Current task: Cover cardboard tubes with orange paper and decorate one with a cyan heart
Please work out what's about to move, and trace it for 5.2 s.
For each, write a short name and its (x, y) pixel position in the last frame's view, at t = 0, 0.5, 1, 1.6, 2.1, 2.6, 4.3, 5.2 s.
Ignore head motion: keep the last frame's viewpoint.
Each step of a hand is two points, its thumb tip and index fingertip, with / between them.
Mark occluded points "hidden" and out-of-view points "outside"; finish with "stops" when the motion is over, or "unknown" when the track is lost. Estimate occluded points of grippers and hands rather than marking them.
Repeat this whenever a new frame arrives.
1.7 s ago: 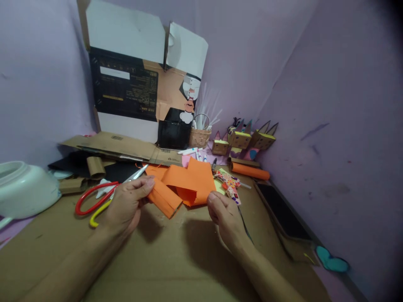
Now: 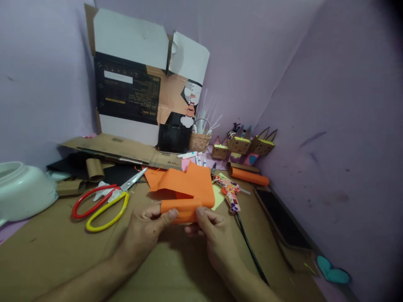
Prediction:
short orange-covered tube: (181, 211) (187, 210) (191, 209) (189, 215) (191, 215) (188, 210) (193, 161) (193, 161)
bare cardboard tube: (95, 169) (95, 169) (95, 169) (95, 169) (95, 169) (95, 169) (144, 210) (155, 183)
large cut orange paper sheet: (190, 183) (190, 183) (190, 183) (190, 183) (190, 183) (190, 183) (190, 183) (199, 149)
left hand: (181, 212)/(185, 213) (179, 214)/(190, 217) (177, 208)/(185, 215) (181, 219)/(190, 211) (184, 219)/(194, 211) (180, 212)/(185, 209) (149, 198)/(159, 184) (161, 173)/(166, 153)
right hand: (194, 209)/(189, 226) (190, 214)/(185, 207) (195, 210)/(189, 202) (194, 216)/(187, 214) (197, 213)/(187, 209) (193, 211)/(189, 211) (203, 163)/(207, 165) (215, 154)/(215, 153)

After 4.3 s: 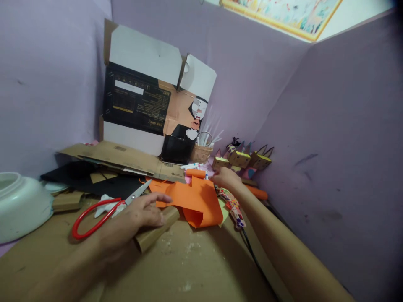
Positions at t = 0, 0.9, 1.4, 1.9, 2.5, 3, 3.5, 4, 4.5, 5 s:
bare cardboard tube: (157, 229) (173, 201) (122, 188) (151, 240) outside outside outside (198, 270) (194, 272) (191, 267)
large cut orange paper sheet: (195, 200) (214, 165) (205, 208) (194, 253) (190, 255) (182, 252) (178, 244) (188, 229) (186, 229) (185, 229)
left hand: (166, 216)/(172, 199) (183, 192)/(182, 169) (134, 175)/(139, 171) unknown
right hand: (208, 176)/(211, 178) (229, 171)/(227, 170) (223, 202)/(222, 201) outside/(211, 269) outside (200, 224)/(207, 214) (198, 210)/(197, 208) (218, 263)/(219, 264) (210, 298)/(203, 296) (210, 288)/(204, 289)

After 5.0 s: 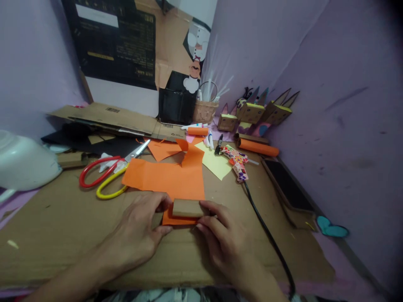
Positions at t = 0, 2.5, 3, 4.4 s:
right hand: (203, 223)/(198, 223) (218, 190)/(210, 177) (199, 223)/(205, 199) (206, 229)/(203, 231)

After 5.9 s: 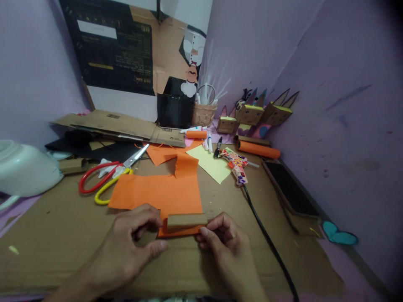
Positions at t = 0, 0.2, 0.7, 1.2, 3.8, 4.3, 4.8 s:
bare cardboard tube: (187, 221) (187, 223) (187, 228) (188, 233) stops
large cut orange paper sheet: (175, 194) (176, 195) (185, 198) (183, 200) (177, 198) (177, 200) (176, 196)
left hand: (165, 235)/(159, 232) (165, 233)/(161, 244) (175, 191)/(174, 190) (183, 170)/(179, 174) (185, 246)/(177, 253) (186, 247)/(178, 255) (182, 245)/(177, 252)
right hand: (199, 226)/(207, 233) (201, 229)/(207, 236) (203, 237)/(206, 236) (202, 244)/(202, 235) (205, 240)/(204, 226) (204, 240)/(204, 226) (243, 195)/(238, 191)

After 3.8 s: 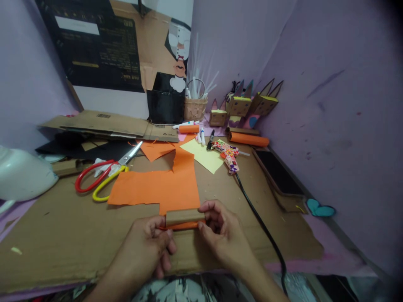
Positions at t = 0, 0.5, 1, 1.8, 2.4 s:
floral hot glue gun: (228, 155) (228, 155) (228, 155) (244, 144) (278, 158)
black marker: (210, 140) (210, 140) (210, 140) (224, 152) (243, 167)
left hand: (183, 231)/(175, 238) (183, 232)/(176, 239) (180, 231)/(175, 237) (178, 234)/(175, 239) (174, 236)/(176, 239)
right hand: (200, 224)/(200, 212) (200, 224)/(200, 212) (233, 180)/(229, 178) (239, 158)/(239, 159) (264, 177)/(262, 176)

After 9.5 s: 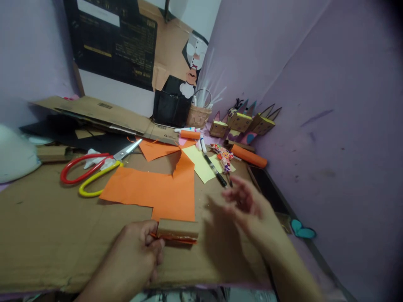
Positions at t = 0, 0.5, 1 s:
right hand: (222, 200)/(228, 177) (191, 244)/(213, 205) (187, 240)/(205, 206)

